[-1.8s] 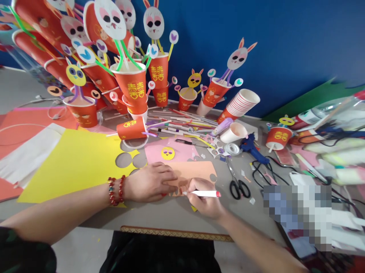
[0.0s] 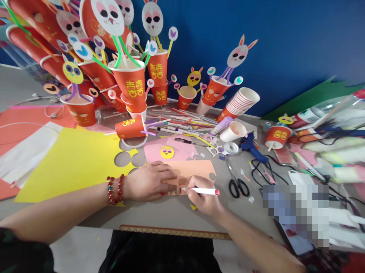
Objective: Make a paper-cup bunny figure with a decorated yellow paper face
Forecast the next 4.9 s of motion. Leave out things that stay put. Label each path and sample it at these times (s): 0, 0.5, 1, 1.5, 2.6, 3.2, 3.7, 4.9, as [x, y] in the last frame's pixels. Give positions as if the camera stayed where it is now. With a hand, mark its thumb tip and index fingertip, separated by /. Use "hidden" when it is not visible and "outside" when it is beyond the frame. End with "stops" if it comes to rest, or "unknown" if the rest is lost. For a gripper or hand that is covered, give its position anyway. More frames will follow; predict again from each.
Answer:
right hand: [190, 188]/[192, 195] [190, 188]/[192, 195] [189, 187]/[192, 194] [189, 187]/[192, 194] [188, 186]/[192, 195] [189, 186]/[192, 194] [191, 184]/[192, 186] [195, 188]/[196, 193]

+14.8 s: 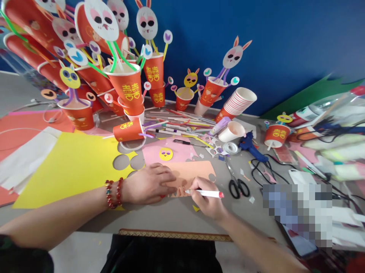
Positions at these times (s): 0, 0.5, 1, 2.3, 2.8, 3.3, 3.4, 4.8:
right hand: [192, 188]/[195, 196] [192, 187]/[195, 196] [192, 187]/[196, 196] [193, 189]/[197, 197] [192, 190]/[197, 198] [192, 189]/[197, 197] [192, 190]/[196, 198] [191, 186]/[191, 190]

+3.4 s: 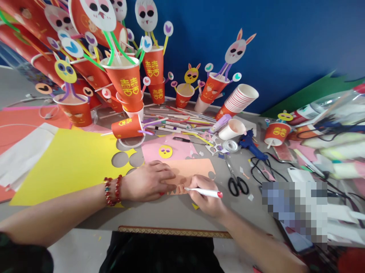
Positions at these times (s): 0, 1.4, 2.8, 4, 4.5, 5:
right hand: [192, 188]/[197, 196] [191, 184]/[191, 188] [193, 190]/[196, 197] stops

